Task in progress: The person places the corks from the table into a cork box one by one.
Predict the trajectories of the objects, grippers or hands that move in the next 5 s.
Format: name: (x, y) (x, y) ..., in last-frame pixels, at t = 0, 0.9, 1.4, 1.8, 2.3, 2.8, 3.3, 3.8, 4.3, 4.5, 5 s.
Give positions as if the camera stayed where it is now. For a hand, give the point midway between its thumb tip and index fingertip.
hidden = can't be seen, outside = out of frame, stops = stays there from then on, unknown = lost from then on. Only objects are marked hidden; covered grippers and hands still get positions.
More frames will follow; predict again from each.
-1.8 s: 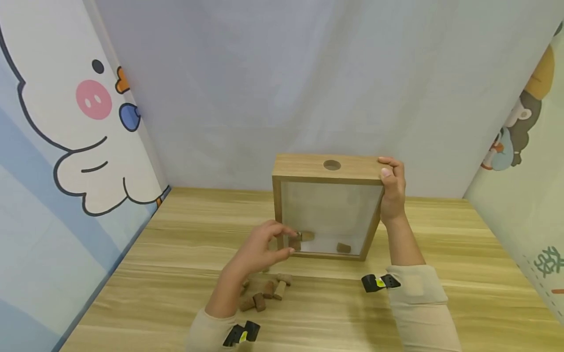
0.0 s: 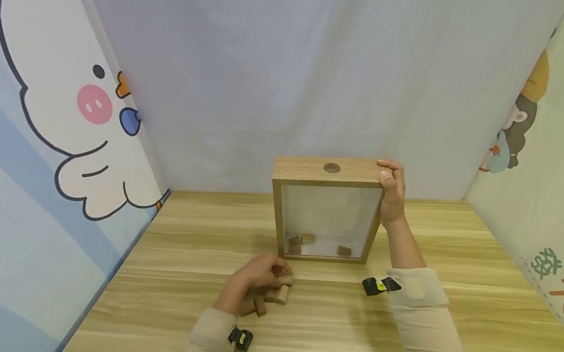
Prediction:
light tan cork: (286, 280) (281, 261) (283, 245) (285, 233) (291, 207) (298, 178) (306, 145) (327, 149) (331, 160) (333, 248) (333, 248)
left hand: (282, 273) (278, 257) (280, 241) (283, 230) (288, 206) (294, 181) (306, 150) (324, 154) (328, 160) (327, 159) (318, 196)

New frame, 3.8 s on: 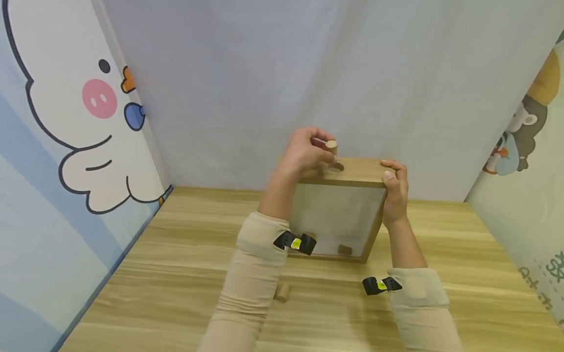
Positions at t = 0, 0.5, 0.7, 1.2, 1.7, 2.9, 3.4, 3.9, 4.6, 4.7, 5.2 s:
light tan cork: (331, 148) (334, 159) (334, 249) stops
light tan cork: (283, 292) (283, 292) (283, 292) (283, 292) (283, 292) (283, 292) (283, 292) (281, 289) (279, 264) (281, 261) (286, 254)
left hand: (327, 152) (331, 159) (330, 158) (321, 194) (317, 237) (285, 281) (281, 284) (280, 282) (276, 259) (278, 255) (285, 249)

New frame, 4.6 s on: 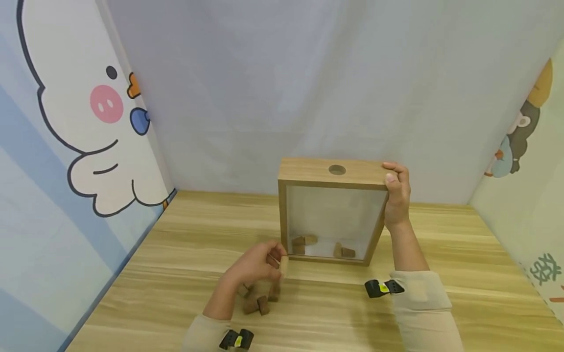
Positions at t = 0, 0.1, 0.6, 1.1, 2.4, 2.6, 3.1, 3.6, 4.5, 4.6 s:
light tan cork: (284, 266) (285, 262) (290, 256) (297, 244) (324, 158) (331, 157) (337, 160) (341, 165) (318, 245) (318, 245)
left hand: (280, 261) (281, 258) (288, 251) (295, 237) (322, 161) (328, 159) (333, 164) (333, 164) (331, 166) (331, 169)

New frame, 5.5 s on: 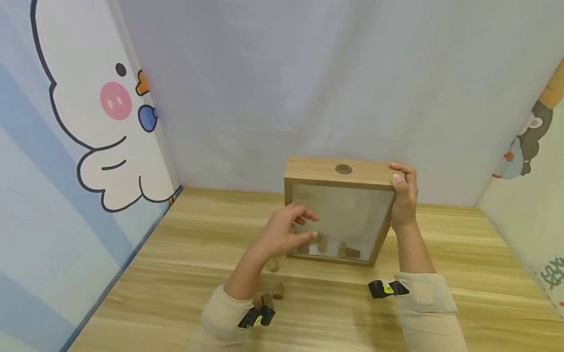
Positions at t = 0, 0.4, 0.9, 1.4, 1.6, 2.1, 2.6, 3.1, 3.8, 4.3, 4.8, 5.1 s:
brown cork: (257, 301) (257, 301) (257, 301) (257, 301) (257, 301) (257, 301) (256, 305) (258, 285) (262, 249) (273, 223) (288, 206) (295, 190)
left hand: (311, 224) (298, 247) (278, 265) (261, 287) (256, 295) (255, 298) (254, 296) (259, 278) (263, 246) (271, 221) (286, 207) (293, 190)

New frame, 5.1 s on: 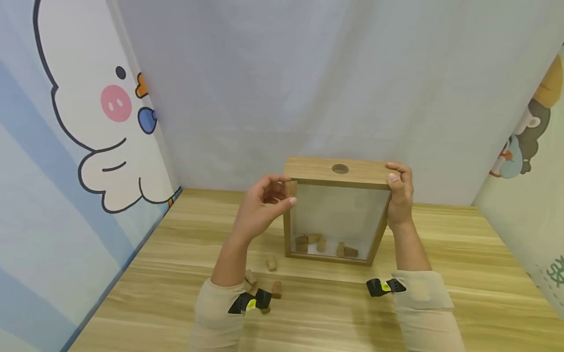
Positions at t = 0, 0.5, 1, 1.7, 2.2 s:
brown cork: (291, 190) (306, 164) (323, 155) (339, 157) (337, 193)
left hand: (289, 190) (303, 166) (319, 157) (335, 160) (339, 162)

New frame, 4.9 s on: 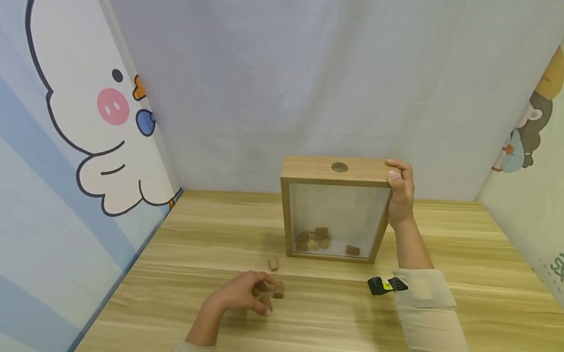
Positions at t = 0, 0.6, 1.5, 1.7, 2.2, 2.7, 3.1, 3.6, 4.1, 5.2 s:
dark brown cork: (266, 304) (265, 305) (276, 262) (280, 251) (279, 191) (318, 155) (338, 155) (332, 215) hidden hidden
left hand: (270, 291) (263, 296) (272, 259) (275, 247) (280, 189) (316, 157) (334, 157) (332, 159) (321, 194) (273, 245)

